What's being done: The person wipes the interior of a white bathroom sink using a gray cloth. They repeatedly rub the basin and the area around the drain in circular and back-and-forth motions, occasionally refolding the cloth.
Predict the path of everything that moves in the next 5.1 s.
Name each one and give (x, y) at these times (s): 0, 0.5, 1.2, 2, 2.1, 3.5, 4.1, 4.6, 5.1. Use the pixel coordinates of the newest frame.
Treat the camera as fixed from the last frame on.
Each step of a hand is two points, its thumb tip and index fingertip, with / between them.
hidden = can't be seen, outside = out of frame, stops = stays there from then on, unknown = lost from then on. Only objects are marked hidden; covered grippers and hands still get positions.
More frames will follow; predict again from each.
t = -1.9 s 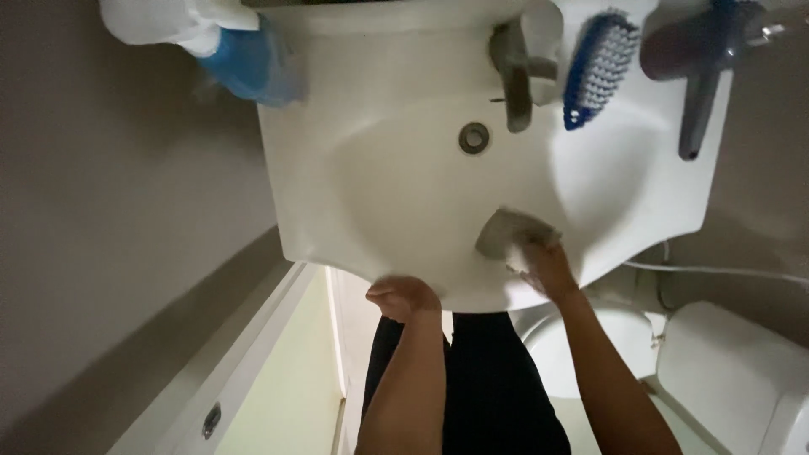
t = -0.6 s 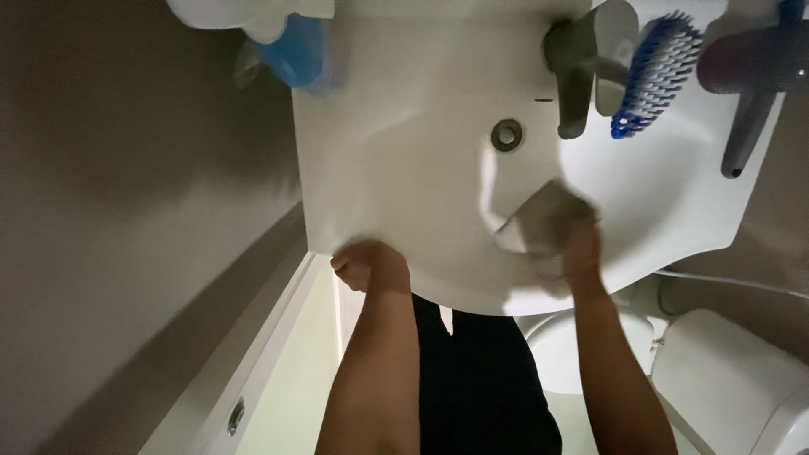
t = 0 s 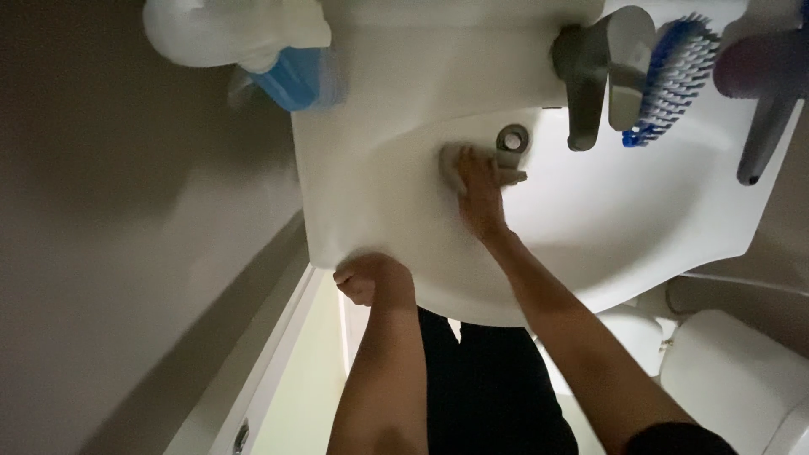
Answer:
gray cloth: (478, 164) (564, 173) (496, 192) (454, 163) (451, 171) (495, 161) (492, 209) (598, 276) (606, 293)
left hand: (342, 285)/(355, 262) (337, 296)/(344, 269) (344, 270)/(359, 272) (350, 271)/(366, 266) (350, 269)/(366, 266) (338, 288)/(346, 272) (353, 290)/(357, 271) (368, 267)/(352, 286) (352, 263)/(353, 264)
right hand: (465, 194)/(459, 160) (549, 204)/(545, 167) (516, 220)/(500, 190) (444, 195)/(439, 158) (446, 206)/(439, 167) (489, 187)/(483, 154) (481, 230)/(475, 200) (575, 318)/(576, 292) (594, 330)/(579, 296)

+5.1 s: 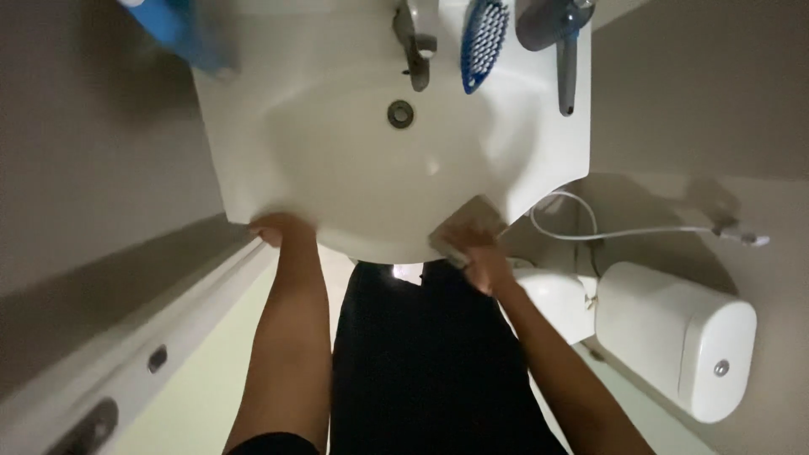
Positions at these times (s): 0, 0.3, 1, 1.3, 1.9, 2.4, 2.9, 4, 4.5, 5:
gray cloth: (468, 227) (506, 204) (568, 183) (601, 113) (662, 10) (598, 50) (599, 146) (540, 189) (459, 148) (368, 103)
blue and gray squeegee: (568, 45) (568, 45) (568, 45) (568, 45) outside outside (594, 10) (557, 27) stops
left hand: (258, 218)/(263, 225) (327, 222)/(321, 221) (558, 167)/(536, 153) (536, 158)/(516, 152) (605, 69)/(584, 61) (609, 58)/(582, 62) (588, 86)/(564, 81) (526, 189)/(519, 181) (288, 239)/(282, 250) (255, 217)/(273, 216)
right hand: (460, 261)/(448, 234) (511, 211)/(506, 189) (562, 164)/(546, 155) (622, 104)/(609, 106) (652, 23)/(649, 41) (578, 85)/(573, 64) (577, 188)/(575, 185) (526, 183)/(490, 185) (459, 138)/(466, 151) (356, 113)/(362, 120)

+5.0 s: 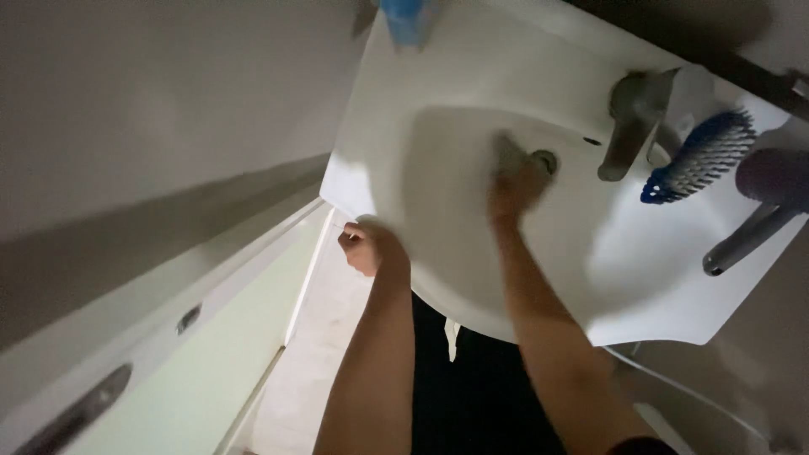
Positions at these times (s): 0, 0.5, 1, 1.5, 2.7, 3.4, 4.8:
gray cloth: (520, 166) (529, 243) (516, 170) (550, 154) (471, 200) (566, 236) (480, 163)
right hand: (501, 166)/(503, 179) (516, 256)/(520, 267) (478, 167)/(486, 168) (529, 173)/(535, 182) (480, 183)/(487, 171) (588, 237)/(577, 239) (468, 162)/(472, 157)

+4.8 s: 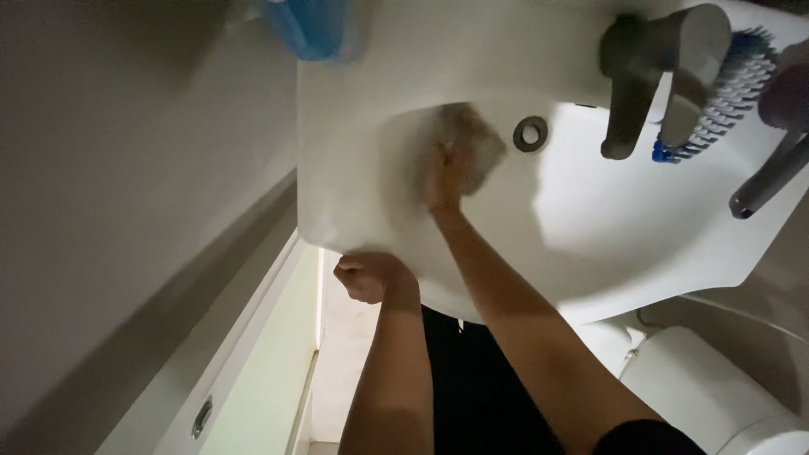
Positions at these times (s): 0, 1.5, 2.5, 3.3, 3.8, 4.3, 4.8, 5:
gray cloth: (463, 148) (636, 201) (619, 286) (506, 144) (600, 170) (550, 134) (571, 169) (556, 147)
left hand: (345, 264)/(364, 261) (340, 260)/(358, 255) (336, 257)/(344, 248) (377, 281)/(396, 271) stops
right hand: (449, 151)/(452, 143) (575, 199)/(588, 199) (575, 310)/(574, 278) (463, 166)/(465, 127) (550, 193)/(550, 179) (548, 140)/(537, 115) (536, 189)/(530, 163) (511, 143)/(517, 120)

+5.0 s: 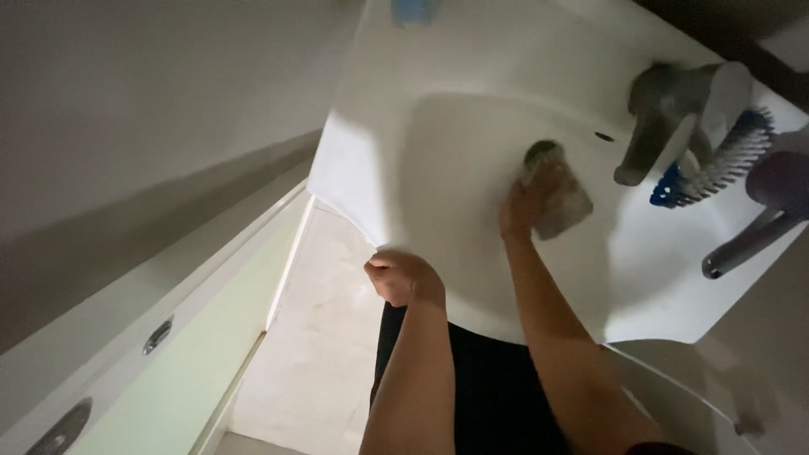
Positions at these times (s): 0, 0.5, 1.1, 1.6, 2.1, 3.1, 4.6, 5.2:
gray cloth: (556, 198) (475, 199) (472, 216) (474, 215) (446, 159) (392, 142) (606, 55) (530, 109)
left hand: (371, 263)/(391, 260) (373, 264)/(389, 261) (372, 279)/(363, 262) (369, 271)/(382, 265) (376, 266)/(384, 260) (374, 264)/(378, 263) (372, 270)/(385, 266) (363, 265)/(376, 262)
right hand: (519, 183)/(529, 165) (453, 223)/(446, 191) (449, 241)/(443, 207) (448, 242)/(443, 208) (422, 166)/(433, 140) (352, 168)/(345, 131) (572, 101)/(570, 83) (504, 151)/(484, 130)

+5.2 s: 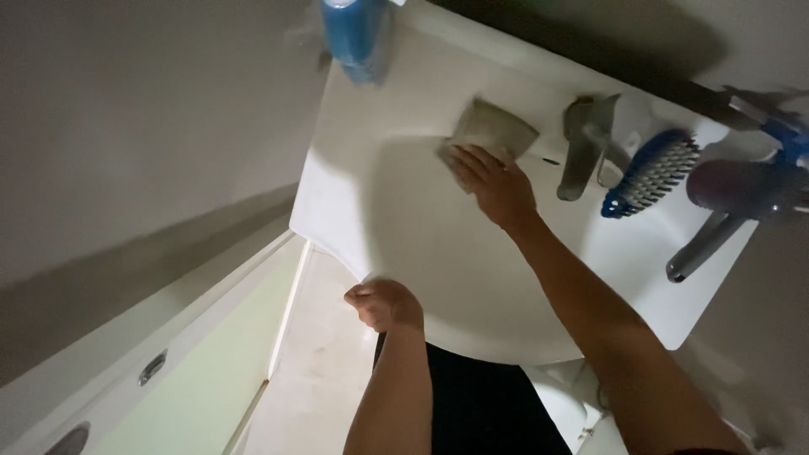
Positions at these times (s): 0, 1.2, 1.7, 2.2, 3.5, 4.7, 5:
gray cloth: (489, 139) (554, 297) (534, 324) (611, 353) (632, 341) (493, 335) (560, 288)
left hand: (354, 293)/(367, 291) (360, 294)/(374, 289) (359, 283)/(368, 291) (374, 270)/(380, 280) (430, 306)/(397, 308) (349, 299)/(354, 291) (319, 264)/(339, 259)
right hand: (473, 178)/(451, 161) (515, 281)/(526, 272) (521, 351)/(515, 325) (563, 368)/(576, 334) (608, 368)/(594, 343) (492, 338)/(481, 322) (569, 272)/(571, 278)

